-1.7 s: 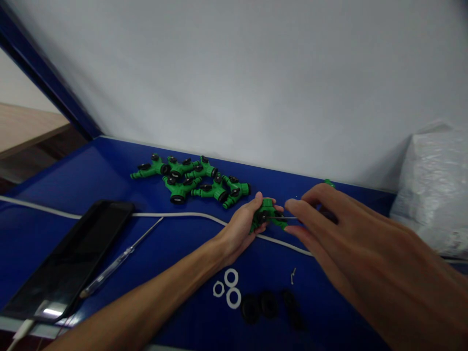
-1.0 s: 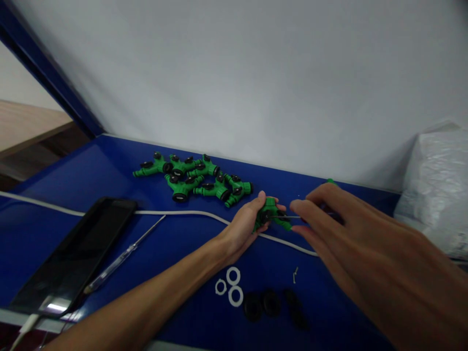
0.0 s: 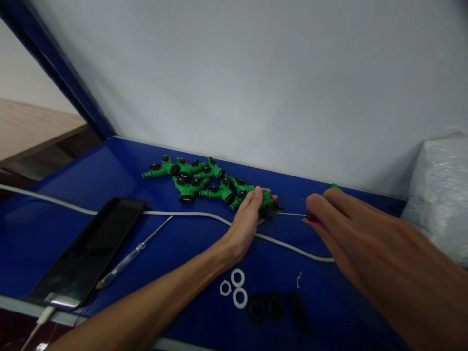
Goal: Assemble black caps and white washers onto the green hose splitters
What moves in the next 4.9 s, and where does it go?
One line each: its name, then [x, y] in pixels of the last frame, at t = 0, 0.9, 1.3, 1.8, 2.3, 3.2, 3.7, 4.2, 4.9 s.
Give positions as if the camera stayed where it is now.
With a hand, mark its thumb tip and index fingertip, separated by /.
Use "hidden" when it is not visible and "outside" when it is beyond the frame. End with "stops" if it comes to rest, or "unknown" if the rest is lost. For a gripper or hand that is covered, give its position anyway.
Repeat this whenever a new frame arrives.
green hose splitter: [267, 204] [270, 203] [272, 202] [274, 206] [274, 206] [286, 219] [292, 217] [287, 236] [285, 246]
screwdriver with red and clear handle: [308, 216] [327, 257] [332, 270] [348, 307] [340, 306] [361, 335] [361, 335] [361, 335] hidden
left hand: [260, 187]/[271, 194] [265, 187]/[273, 193] [268, 190]/[277, 194] [268, 185]/[282, 194] [272, 181]/[285, 194] [302, 217]/[305, 211] [246, 219]/[243, 223] [221, 268]/[222, 262] [222, 239]/[226, 238]
right hand: [323, 230]/[294, 209] [305, 242]/[314, 249] [307, 251]/[317, 265] [339, 294]/[342, 290] [336, 303]/[334, 285] [286, 241]/[296, 199] [286, 224]/[296, 205] [270, 237]/[274, 237] [294, 228]/[272, 221]

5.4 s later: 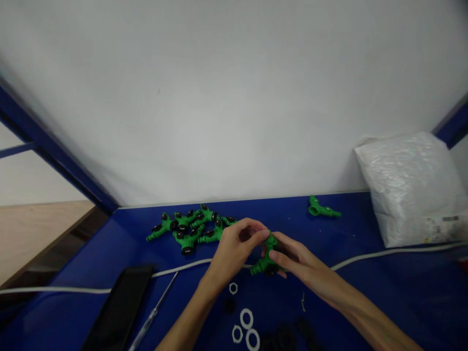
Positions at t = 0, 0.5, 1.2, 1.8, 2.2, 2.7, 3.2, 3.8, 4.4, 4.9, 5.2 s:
green hose splitter: [268, 259] [279, 262] [277, 265] [278, 267] [279, 265] [279, 264] [280, 265] [289, 272] [285, 271] [284, 269] [281, 268]
left hand: [269, 231]/[267, 233] [273, 232]/[272, 240] [265, 229]/[264, 251] [273, 235]/[268, 252] [278, 234]/[277, 236] [275, 236]/[282, 252] [274, 235]/[283, 252] [280, 238]/[288, 253] [275, 236]/[287, 250] [277, 236]/[285, 249] [273, 231]/[284, 245]
right hand: [266, 251]/[260, 248] [273, 236]/[264, 246] [271, 239]/[267, 252] [274, 235]/[269, 254] [277, 234]/[264, 244] [276, 236]/[263, 243] [276, 237]/[264, 242] [283, 240]/[268, 247] [281, 241]/[270, 253] [280, 241]/[274, 259] [276, 240]/[270, 254]

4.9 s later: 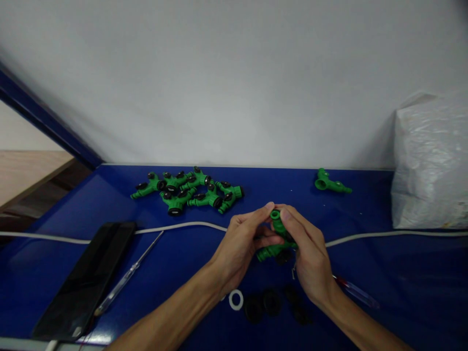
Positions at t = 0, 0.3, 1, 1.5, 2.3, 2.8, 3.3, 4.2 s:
green hose splitter: [280, 241] [277, 239] [278, 204] [274, 210] [278, 210] [273, 219] [280, 215] [280, 213]
left hand: [278, 204]/[285, 220] [274, 199]/[284, 216] [268, 209]/[269, 199] [220, 270]/[220, 262] [283, 190]/[278, 195] [276, 197]/[275, 206] [278, 198]/[275, 210] [277, 199]/[284, 207]
right hand: [281, 211]/[269, 229] [276, 209]/[266, 223] [267, 214]/[265, 190] [264, 216]/[261, 203] [268, 210]/[259, 202] [279, 200]/[254, 203] [280, 199]/[263, 203] [281, 203]/[263, 201]

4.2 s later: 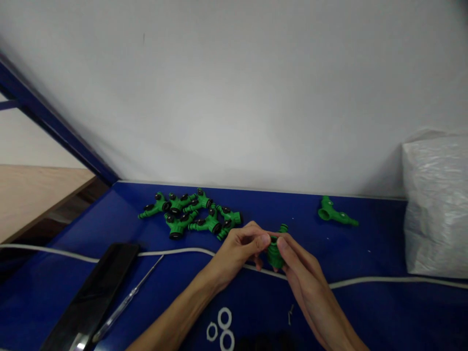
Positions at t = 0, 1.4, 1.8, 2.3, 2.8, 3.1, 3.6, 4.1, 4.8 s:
green hose splitter: [276, 252] [270, 251] [275, 248] [278, 225] [254, 229] [233, 218] [247, 226] [249, 231] [248, 231]
white round washer: [224, 318] [224, 318] [224, 318] [224, 318] [224, 318] [224, 318] [224, 317] [217, 325] [240, 297]
left hand: [273, 238]/[281, 245] [269, 237]/[265, 249] [278, 241]/[276, 237] [262, 227]/[261, 219] [259, 224]/[261, 217] [235, 207]/[242, 195] [251, 208]/[258, 206] [252, 215]/[265, 217] [243, 212]/[261, 230]
right hand: [278, 241]/[261, 234] [269, 245]/[257, 244] [273, 237]/[264, 233] [281, 233]/[286, 218] [264, 254]/[265, 227] [232, 319]/[220, 307] [236, 328]/[223, 307] [223, 343]/[213, 322] [241, 290]/[237, 292]

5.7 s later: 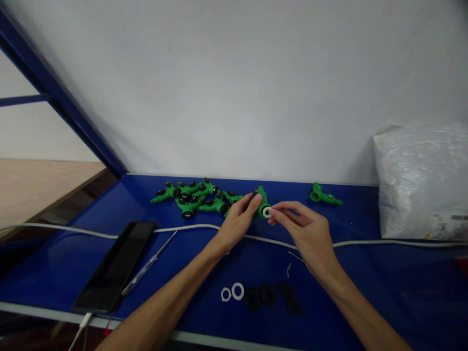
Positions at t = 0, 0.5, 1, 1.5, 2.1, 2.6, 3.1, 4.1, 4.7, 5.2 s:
left hand: [264, 195]/[266, 206] [261, 195]/[263, 201] [264, 207]/[266, 198] [263, 208]/[266, 196] [263, 208]/[262, 193] [268, 208]/[264, 193] [270, 207]/[263, 192] [267, 205]/[262, 192] [261, 199]/[264, 194] [263, 202]/[265, 194]
right hand: [269, 210]/[273, 210] [265, 212]/[267, 202] [270, 209]/[270, 199] [264, 219]/[264, 198] [262, 220]/[262, 200] [264, 218]/[263, 199] [264, 218]/[263, 200] [263, 219]/[262, 200] [266, 213]/[260, 203] [268, 212]/[262, 207]

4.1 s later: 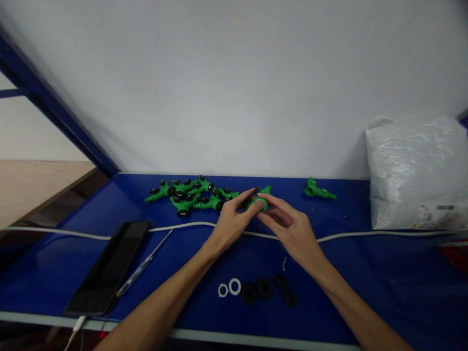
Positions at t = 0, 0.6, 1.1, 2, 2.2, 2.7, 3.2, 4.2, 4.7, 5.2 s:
green hose splitter: [260, 201] [259, 204] [261, 204] [263, 204] [262, 204] [263, 205] [261, 209] [256, 211] [253, 210] [242, 196]
white round washer: [261, 202] [260, 206] [262, 208] [264, 209] [263, 210] [262, 212] [261, 215] [257, 212] [255, 208] [242, 191]
left hand: [262, 201]/[258, 188] [256, 195]/[260, 190] [258, 198]/[261, 189] [262, 198]/[263, 190] [261, 198]/[263, 191] [261, 198]/[264, 192] [261, 200]/[263, 194] [259, 195]/[264, 200] [255, 191]/[261, 208] [240, 182]/[254, 184]
right hand: [258, 214]/[257, 196] [261, 208]/[256, 199] [264, 208]/[258, 202] [264, 207]/[260, 204] [263, 208]/[259, 203] [262, 211]/[261, 207] [258, 214]/[261, 213] [260, 214]/[256, 209] [258, 216]/[257, 202] [270, 314]/[251, 287]

